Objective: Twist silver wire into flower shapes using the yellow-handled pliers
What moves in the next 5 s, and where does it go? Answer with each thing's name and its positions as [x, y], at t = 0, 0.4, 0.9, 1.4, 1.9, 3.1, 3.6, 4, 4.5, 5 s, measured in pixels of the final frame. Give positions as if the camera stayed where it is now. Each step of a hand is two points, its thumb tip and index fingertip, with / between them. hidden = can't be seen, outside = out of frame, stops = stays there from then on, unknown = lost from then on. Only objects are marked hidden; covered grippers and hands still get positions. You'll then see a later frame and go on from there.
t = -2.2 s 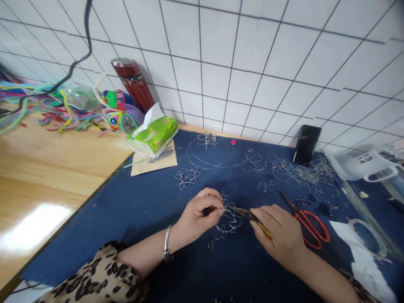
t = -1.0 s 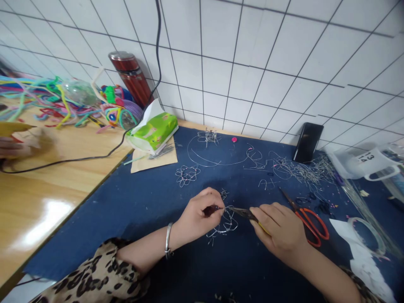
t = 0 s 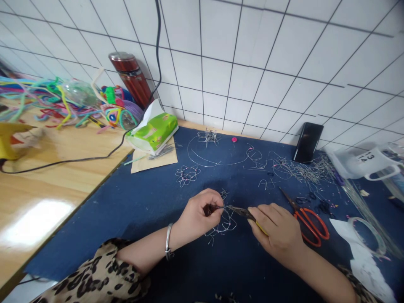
right hand: [253, 222]/[249, 210] [252, 222]/[249, 211] [253, 226]/[250, 213] [253, 224]/[250, 211] [250, 223]/[247, 211] [256, 225]/[247, 217] [257, 225]/[248, 220] [259, 228]/[249, 222] [259, 222]/[250, 211] [257, 223]/[247, 215]

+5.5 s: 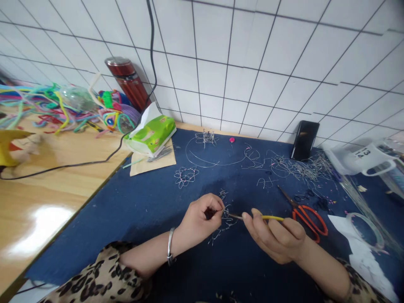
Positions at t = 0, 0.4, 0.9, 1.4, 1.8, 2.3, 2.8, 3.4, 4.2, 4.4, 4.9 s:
yellow-handled pliers: [242, 218] [240, 220] [245, 211] [244, 214] [243, 217] [247, 209] [241, 213] [241, 217] stops
large looped silver wire flower: [224, 222] [226, 218] [225, 224] [224, 225] [223, 224] [222, 224] [222, 229] stops
right hand: [263, 218]/[244, 229] [252, 230]/[243, 220] [254, 216]/[244, 211] [250, 222]/[240, 216] [248, 224]/[241, 222] [256, 216]/[248, 204] [252, 218]/[244, 207] [252, 222]/[244, 211] stops

